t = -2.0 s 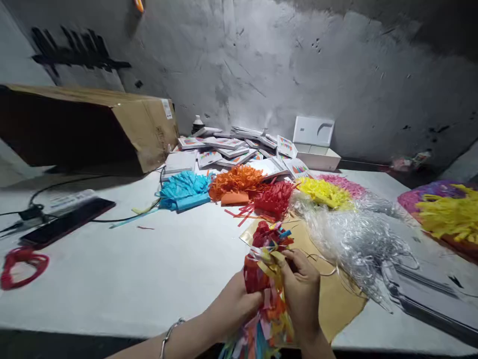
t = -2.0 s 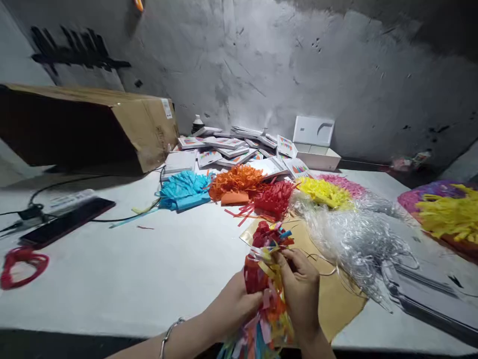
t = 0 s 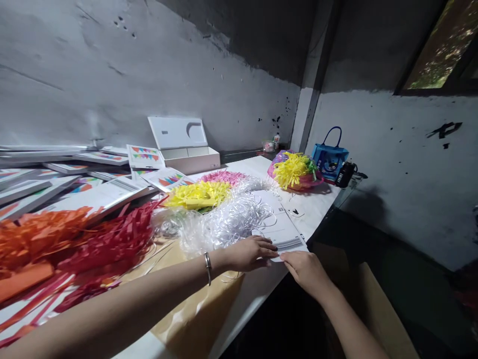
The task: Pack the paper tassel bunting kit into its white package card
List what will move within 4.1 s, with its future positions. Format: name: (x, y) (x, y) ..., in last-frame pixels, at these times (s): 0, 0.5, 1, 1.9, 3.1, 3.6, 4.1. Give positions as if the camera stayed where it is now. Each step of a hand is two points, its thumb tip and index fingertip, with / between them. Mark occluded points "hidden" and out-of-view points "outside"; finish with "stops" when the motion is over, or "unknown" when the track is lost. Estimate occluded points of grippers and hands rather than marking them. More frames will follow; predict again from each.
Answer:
white tassel bunting package card: (282, 232) (312, 290) (247, 305) hidden hidden hidden hidden
left hand: (272, 268)/(282, 258) (257, 250)/(265, 230) (159, 332)/(217, 292) unknown
right hand: (288, 256)/(279, 259) outside/(342, 332) (325, 355)/(314, 336) unknown

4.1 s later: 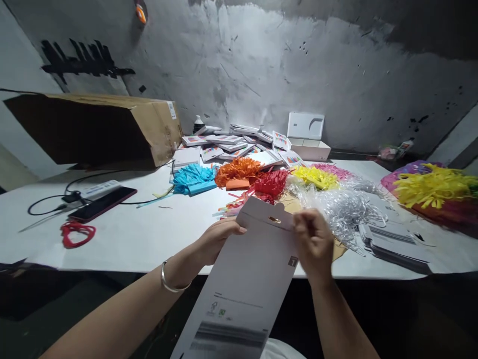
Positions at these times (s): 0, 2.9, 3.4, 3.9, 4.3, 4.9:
white tassel bunting package card: (239, 289) (252, 269) (242, 286) (260, 284) (254, 263) (264, 262)
right hand: (299, 218)/(293, 219) (277, 255)/(278, 245) (261, 273)/(266, 272) (257, 258)/(263, 274) (263, 278)/(260, 246) (274, 255)/(271, 243)

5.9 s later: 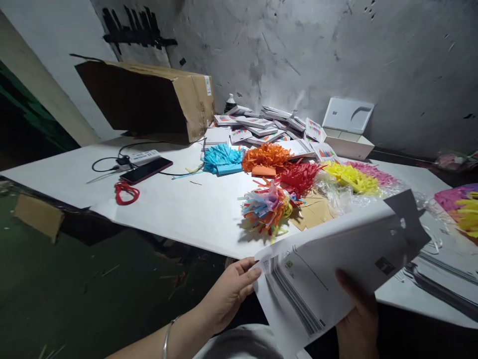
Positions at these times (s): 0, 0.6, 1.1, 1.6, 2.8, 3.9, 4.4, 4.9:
white tassel bunting package card: (332, 271) (313, 283) (306, 273) (299, 283) (286, 266) (289, 266) (288, 257) (290, 257)
left hand: (265, 268)/(267, 265) (261, 270)/(276, 276) (284, 284)/(281, 242) (275, 271)/(278, 261) (261, 239)/(256, 238) (267, 236)/(264, 241) (272, 235)/(268, 242) (273, 233)/(264, 241)
right hand: (339, 269)/(347, 253) (328, 274)/(324, 263) (312, 289)/(306, 268) (313, 276)/(315, 272) (324, 259)/(321, 268) (322, 261)/(326, 265) unknown

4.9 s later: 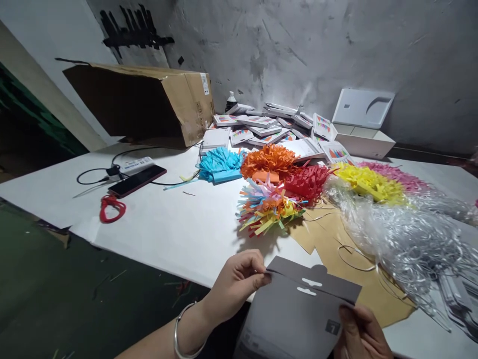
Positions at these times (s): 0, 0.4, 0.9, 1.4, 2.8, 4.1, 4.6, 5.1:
white tassel bunting package card: (295, 319) (282, 319) (285, 327) (281, 319) (280, 318) (206, 255) (205, 244) (205, 244)
tan sticker sheet: (351, 261) (351, 261) (351, 261) (351, 261) (351, 261) (351, 261) (355, 262) (350, 277)
left hand: (272, 278)/(260, 285) (270, 269)/(266, 279) (277, 271)/(290, 277) (280, 280)/(294, 281) (287, 264)/(287, 274) (216, 192)/(213, 190) (286, 308)/(299, 301) (335, 303)/(335, 313)

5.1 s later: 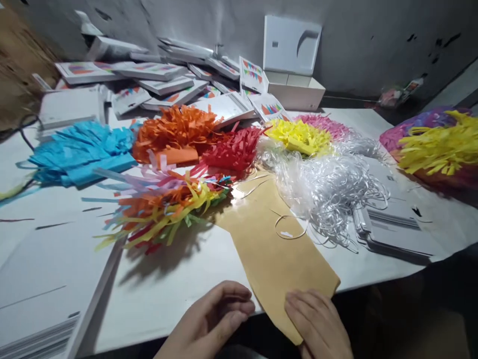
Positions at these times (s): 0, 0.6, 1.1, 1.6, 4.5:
white tassel bunting package card: (49, 294) (49, 294) (49, 294) (49, 294) outside
tan sticker sheet: (278, 254) (252, 271) (237, 260) (227, 263) (179, 278)
clear round sticker: hidden hidden hidden (254, 301) outside
left hand: (248, 312)/(257, 311) (231, 296)/(245, 287) unknown
right hand: (305, 323)/(281, 306) (300, 304)/(315, 269) (275, 307)/(275, 293) (263, 303)/(254, 295) outside

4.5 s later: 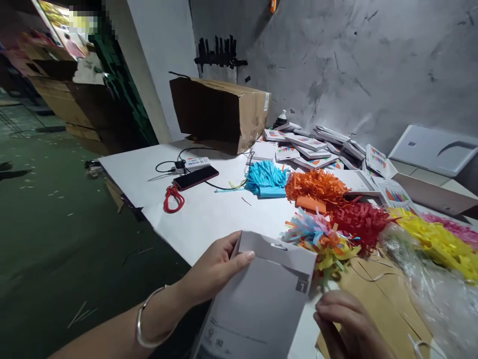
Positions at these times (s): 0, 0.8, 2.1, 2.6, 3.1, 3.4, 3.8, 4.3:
multicolored paper tassel bundle: (321, 244) (321, 244) (321, 244) (321, 244) (321, 244) (318, 276) (321, 284) (308, 300)
white tassel bunting package card: (258, 304) (296, 352) (300, 351) (238, 235) (229, 238) (229, 238) (229, 238) (243, 247)
clear round sticker: (315, 309) (325, 316) hidden hidden hidden hidden hidden hidden
left hand: (257, 248)/(261, 244) (313, 302)/(313, 302) (307, 299)/(308, 287) (204, 208)/(212, 189) unknown
right hand: (320, 317)/(318, 319) (338, 327)/(339, 335) (329, 316)/(362, 277) (304, 344)/(300, 303) (327, 228)/(335, 216) (308, 249)/(313, 265) (310, 280)/(318, 250) (335, 339)/(305, 302)

